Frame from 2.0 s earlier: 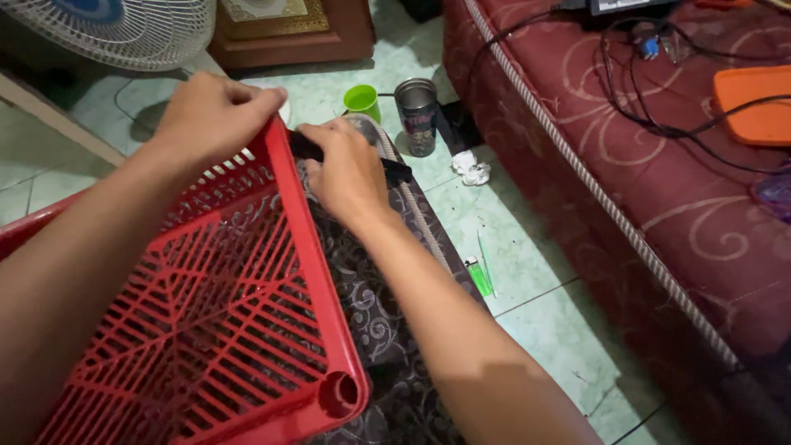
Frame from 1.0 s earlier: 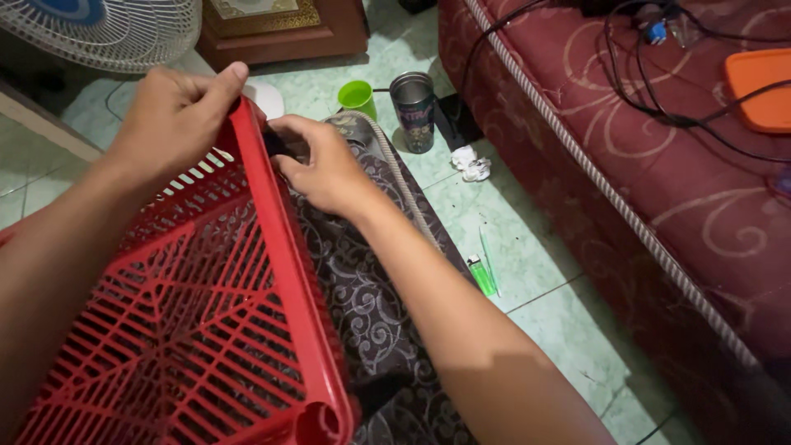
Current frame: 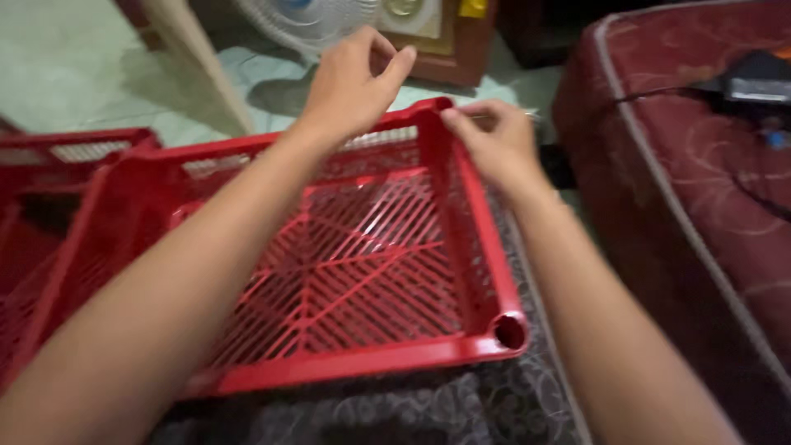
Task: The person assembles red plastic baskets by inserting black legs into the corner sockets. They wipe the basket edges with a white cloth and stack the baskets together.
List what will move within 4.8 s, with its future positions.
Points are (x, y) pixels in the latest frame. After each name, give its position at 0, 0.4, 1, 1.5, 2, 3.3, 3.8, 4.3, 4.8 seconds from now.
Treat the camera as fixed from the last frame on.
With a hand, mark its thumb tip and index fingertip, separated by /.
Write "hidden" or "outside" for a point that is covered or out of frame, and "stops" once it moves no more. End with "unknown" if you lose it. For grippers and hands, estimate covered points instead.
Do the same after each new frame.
red plastic basket with legs: (303, 253) (288, 258) stops
bunch of black plastic legs: hidden hidden outside outside (43, 279) (16, 278) (17, 289) (30, 262) (89, 218)
left hand: (404, 62)/(383, 62) (25, 197)/(9, 177) (84, 158)/(143, 174) (69, 159)/(51, 168) (82, 348)/(54, 309) (46, 377)/outside (29, 388)/outside outside (60, 260)/(81, 222)
right hand: (448, 115)/(454, 113) (364, 108)/(413, 66) (148, 337)/(185, 252) (189, 322)/(214, 250) outside/(5, 338) outside outside outside outside

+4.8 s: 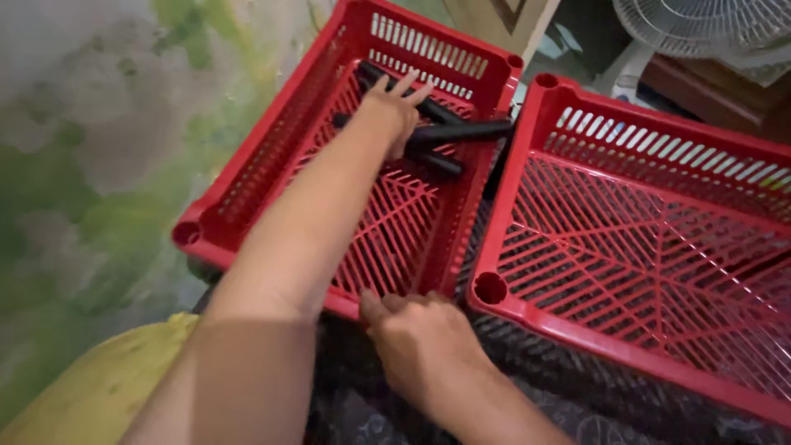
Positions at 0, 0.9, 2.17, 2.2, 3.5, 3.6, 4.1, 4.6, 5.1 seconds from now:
bunch of black plastic legs: (418, 130) (381, 174) (491, 284) (503, 277) (622, 344) (571, 393) outside (492, 420) (489, 375)
left hand: (386, 155)/(406, 129) (380, 213)/(374, 180) (517, 248)/(509, 213) (547, 257)/(534, 216) (618, 326)/(537, 212) (579, 369)/(515, 260) outside/(453, 419) outside/(487, 401) (470, 405)/(472, 358)
right hand: (376, 334)/(369, 306) (372, 355)/(368, 310) outside/(519, 182) (457, 435)/(542, 179) (546, 424)/(586, 283) outside/(538, 331) outside (502, 409)/(513, 394) (508, 375)/(520, 390)

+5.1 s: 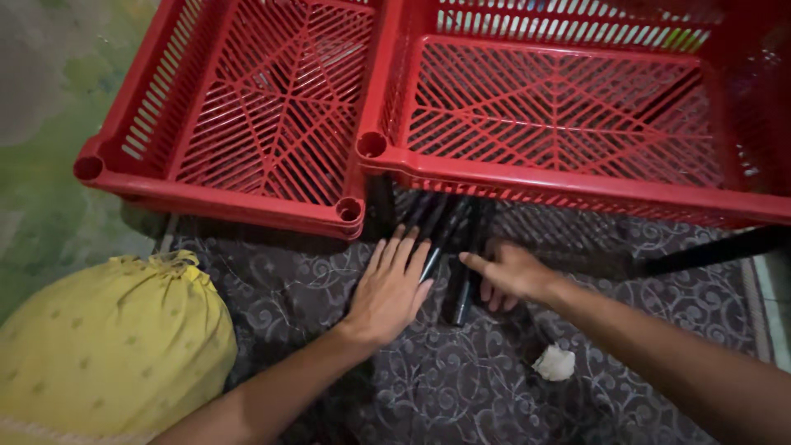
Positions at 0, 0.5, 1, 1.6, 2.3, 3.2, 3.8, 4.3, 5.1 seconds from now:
bunch of black plastic legs: (445, 253) (422, 242) (409, 245) (500, 251) stops
red plastic basket: (266, 99) (266, 99) (266, 99) (258, 98) (214, 95) (277, 4) (739, 379) outside (642, 362)
left hand: (432, 284)/(425, 241) (417, 284)/(426, 239) (389, 275)/(384, 268) (123, 223)/(53, 193) outside outside unknown
right hand: (466, 252)/(483, 264) (451, 248)/(457, 268) (433, 248)/(449, 251) (244, 282)/(225, 236) (176, 269)/(145, 245) unknown

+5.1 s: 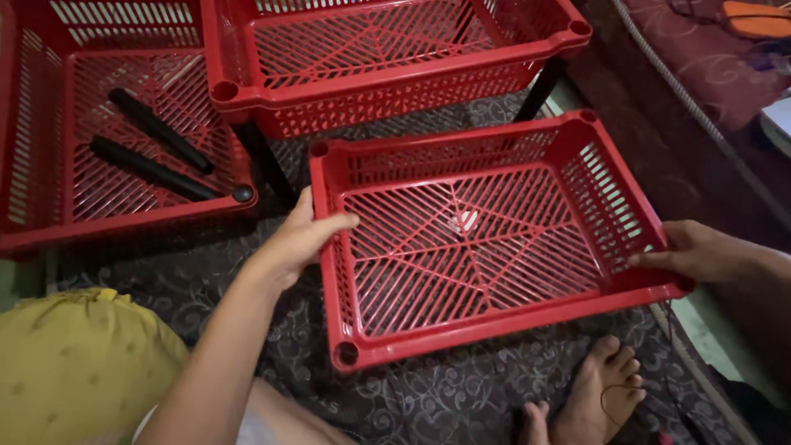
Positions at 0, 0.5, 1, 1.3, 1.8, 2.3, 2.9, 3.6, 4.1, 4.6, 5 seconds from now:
red plastic basket: (470, 237) (478, 232) (455, 243) (467, 232) (480, 225) (480, 206) (488, 209) (609, 165) (621, 163) (638, 143) (638, 94)
left hand: (341, 214)/(334, 193) (318, 201)/(312, 182) (311, 191)/(312, 179) (307, 181)/(315, 175) (341, 181)/(346, 184) (362, 170)/(355, 171) (354, 188)/(360, 197) (297, 127)/(251, 68) (269, 76)/(232, 44) (272, 71)/(232, 44) (289, 82)/(250, 16)
right hand: (633, 262)/(633, 258) (667, 259)/(663, 266) (585, 372)/(595, 374) (566, 344)/(573, 343) (617, 326)/(610, 319) (544, 309)/(531, 274) (459, 311)/(445, 289) (532, 324)/(534, 309) (536, 312)/(540, 300) (547, 311)/(552, 309) (578, 300)/(581, 285)

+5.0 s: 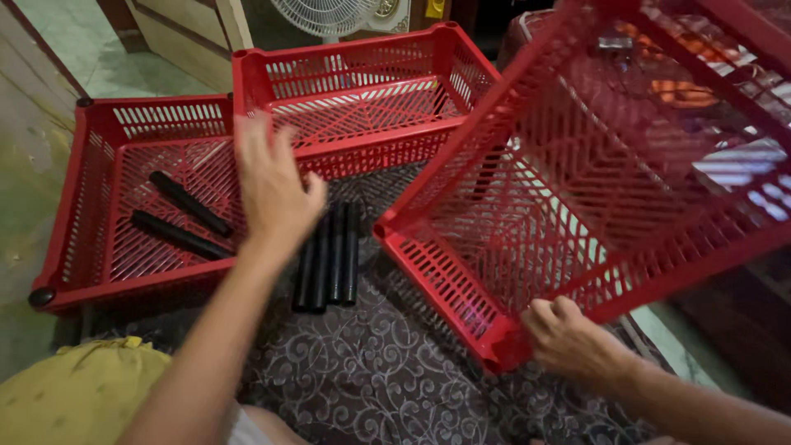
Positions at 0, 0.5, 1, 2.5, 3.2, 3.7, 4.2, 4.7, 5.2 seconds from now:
red plastic basket: (593, 179) (559, 188) (587, 226) (493, 256) (475, 249) (463, 244) stops
crumpled white cloth: hidden hidden hidden (467, 300) (404, 234) (395, 241) (405, 230) (401, 236) (400, 240)
left hand: (313, 179)/(286, 135) (388, 268)/(381, 254) (399, 270)/(394, 252) (394, 262)/(391, 251) (387, 242)/(384, 211) (379, 237)/(378, 201) (379, 239)/(371, 198) (379, 240)/(364, 205) (380, 241)/(363, 206)
right hand: (567, 355)/(568, 341) (575, 337)/(584, 327) (590, 380)/(585, 366) (466, 298)/(457, 280) (398, 230)/(405, 220) (390, 236)/(392, 229) (403, 229)/(400, 219) (396, 236)/(388, 225) (397, 238)/(391, 228)

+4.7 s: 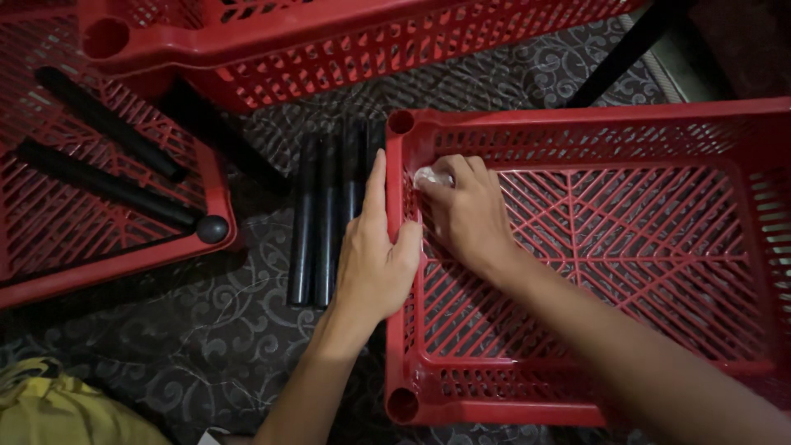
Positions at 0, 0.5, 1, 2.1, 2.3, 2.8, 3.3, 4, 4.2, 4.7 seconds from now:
red plastic basket: (578, 260) (573, 260) (571, 263) (576, 269) (575, 270) (575, 268) (575, 272) (579, 270) (575, 272) (580, 275)
crumpled white cloth: (429, 178) (424, 182) (420, 184) (428, 187) (435, 184) (422, 191) (423, 225) (419, 217) (425, 233) (429, 205)
left hand: (405, 224)/(377, 151) (406, 224)/(376, 152) (406, 227)/(377, 159) (408, 230)/(381, 157) (406, 231)/(381, 158) (406, 230)/(379, 159) (405, 226)/(377, 159) (405, 222)/(378, 158) (406, 226)/(374, 154) (417, 239)/(415, 178)
right hand: (430, 198)/(417, 180) (430, 199)/(422, 182) (425, 204)/(416, 184) (437, 204)/(430, 180) (451, 198)/(437, 181) (431, 204)/(423, 192) (430, 249)/(425, 239) (430, 237)/(426, 228) (435, 257)/(426, 251) (445, 199)/(440, 190)

